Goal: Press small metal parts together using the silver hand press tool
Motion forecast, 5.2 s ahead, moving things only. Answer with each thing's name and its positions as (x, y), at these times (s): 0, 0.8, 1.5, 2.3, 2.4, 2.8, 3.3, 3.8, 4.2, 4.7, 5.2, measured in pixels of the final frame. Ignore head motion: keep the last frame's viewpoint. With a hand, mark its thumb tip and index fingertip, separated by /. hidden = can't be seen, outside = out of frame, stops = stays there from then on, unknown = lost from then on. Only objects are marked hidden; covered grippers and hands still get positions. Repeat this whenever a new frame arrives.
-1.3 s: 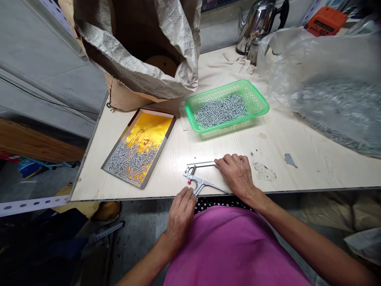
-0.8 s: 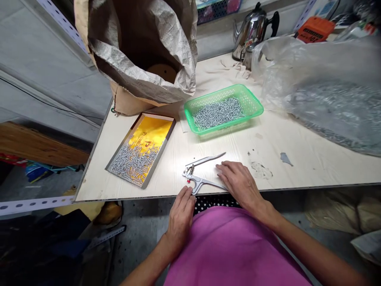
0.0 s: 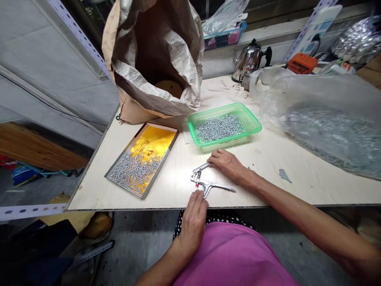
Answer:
left hand: (201, 207)/(209, 204) (201, 187)/(195, 195) (203, 191)/(196, 197) (201, 187)/(195, 195) (202, 188)/(195, 195) (204, 191)/(195, 196) (204, 197)/(195, 202) stops
right hand: (209, 164)/(211, 164) (219, 183)/(217, 186) (218, 185)/(215, 187) (217, 185)/(214, 187) (217, 185)/(214, 186) (216, 185)/(214, 186) (219, 188)/(216, 192) (217, 192)/(213, 187) (215, 192)/(209, 163) (215, 192)/(213, 167) (217, 193)/(212, 172)

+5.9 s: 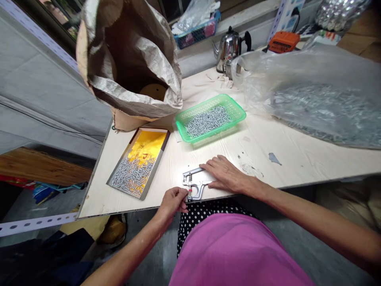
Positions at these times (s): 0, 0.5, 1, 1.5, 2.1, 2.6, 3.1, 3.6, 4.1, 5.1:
silver hand press tool: (198, 183) (187, 181) (189, 182) (191, 184) (187, 188) (189, 185) (188, 176) (188, 168) stops
small metal pin: hidden hidden hidden hidden hidden hidden hidden (157, 165) (170, 180) (171, 181)
left hand: (189, 189)/(188, 196) (214, 191)/(208, 177) unknown

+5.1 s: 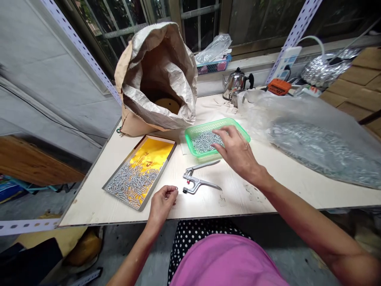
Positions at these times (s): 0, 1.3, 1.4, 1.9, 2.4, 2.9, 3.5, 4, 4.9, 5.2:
silver hand press tool: (197, 181) (190, 188) (190, 188) (189, 190) (191, 195) (194, 199) (195, 198) (196, 200) (199, 190) (195, 189)
small metal pin: (177, 191) (182, 196) (181, 195) (181, 198) (183, 205) (185, 207) (186, 207) hidden hidden hidden
left hand: (179, 190)/(177, 191) (186, 195)/(180, 199) (186, 195)/(179, 200) (184, 198)/(180, 202) (186, 205)/(181, 207) (191, 209)/(182, 213) (192, 209)/(184, 212) (188, 203)/(185, 203) (199, 195)/(196, 190) (201, 199)/(199, 183)
right hand: (211, 149)/(208, 143) (200, 189)/(199, 191) (200, 189)/(199, 190) (200, 190)/(198, 192) (199, 176)/(193, 173) (201, 177)/(199, 177) (199, 190)/(196, 176) (204, 201)/(196, 182) (203, 193)/(205, 192) (203, 188)/(204, 178)

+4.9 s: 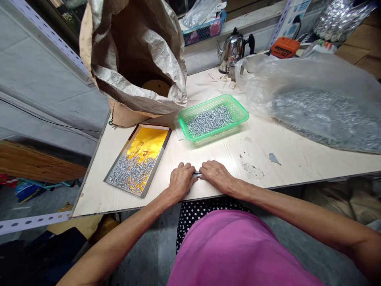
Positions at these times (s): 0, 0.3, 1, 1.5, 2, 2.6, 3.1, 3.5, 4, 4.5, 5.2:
silver hand press tool: (196, 174) (192, 174) (180, 181) (186, 176) stops
small metal pin: hidden hidden hidden hidden hidden hidden (155, 162) (164, 168) (175, 176) (178, 181) (179, 182)
left hand: (196, 179)/(193, 175) (198, 182)/(196, 167) (176, 186)/(174, 186) (171, 184)/(171, 185) (136, 143)/(138, 144) (146, 161)/(148, 163) (153, 166)/(156, 167) (164, 184)/(168, 184) (176, 177)/(175, 179) (183, 178)/(177, 183) (182, 183)/(177, 186)
right hand: (201, 177)/(203, 175) (200, 172)/(200, 162) (192, 179)/(190, 173) (200, 176)/(197, 176) stops

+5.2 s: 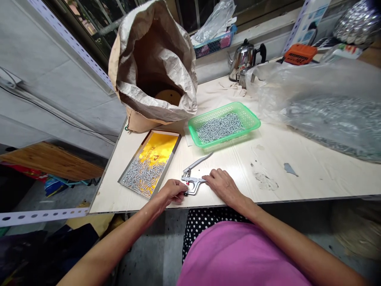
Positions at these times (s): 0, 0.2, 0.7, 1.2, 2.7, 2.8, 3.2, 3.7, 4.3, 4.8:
silver hand press tool: (195, 180) (196, 182) (194, 188) (195, 190) (193, 188) (196, 186) (201, 183) (200, 186) (194, 182) (194, 181)
small metal pin: (188, 188) (189, 189) (188, 197) (188, 198) hidden hidden hidden hidden hidden hidden
left hand: (191, 188)/(186, 191) (192, 191)/(187, 192) (190, 198)/(188, 199) (190, 200)/(186, 201) (189, 193)/(187, 185) (193, 193)/(191, 180) (199, 190)/(200, 173) (199, 189)/(198, 188) (190, 184)/(188, 174) (189, 189)/(185, 192)
right hand: (207, 181)/(205, 180) (209, 182)/(205, 180) (204, 191)/(198, 165) (204, 192)/(196, 168) (202, 192)/(203, 177) (202, 192)/(202, 177) (206, 193)/(204, 175) (210, 190)/(206, 190) (208, 179)/(200, 173) (205, 181)/(195, 176)

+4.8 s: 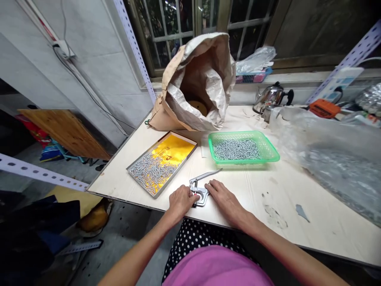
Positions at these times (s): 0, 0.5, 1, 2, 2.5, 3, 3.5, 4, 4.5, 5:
silver hand press tool: (202, 191) (200, 190) (199, 188) (200, 187) (200, 186) (201, 187) (200, 188) (200, 189) (199, 193) (199, 199)
small metal pin: hidden hidden hidden (190, 180) (194, 189) (193, 191) (193, 192) (192, 195) (192, 199) (190, 204)
left hand: (195, 196)/(190, 198) (198, 178)/(194, 183) (166, 149)/(166, 152) (189, 181)/(188, 184) (196, 188)/(190, 194) (194, 189)/(189, 195) (200, 193)/(189, 197) (196, 195)/(191, 197) (194, 200)/(192, 202) (191, 205)/(189, 207)
right hand: (213, 194)/(204, 186) (212, 192)/(205, 185) (216, 194)/(205, 185) (212, 191)/(205, 184) (211, 191)/(205, 184) (211, 190)/(206, 185) (211, 191)/(206, 185) (209, 191)/(206, 187) (209, 174)/(206, 176) (211, 181)/(209, 182)

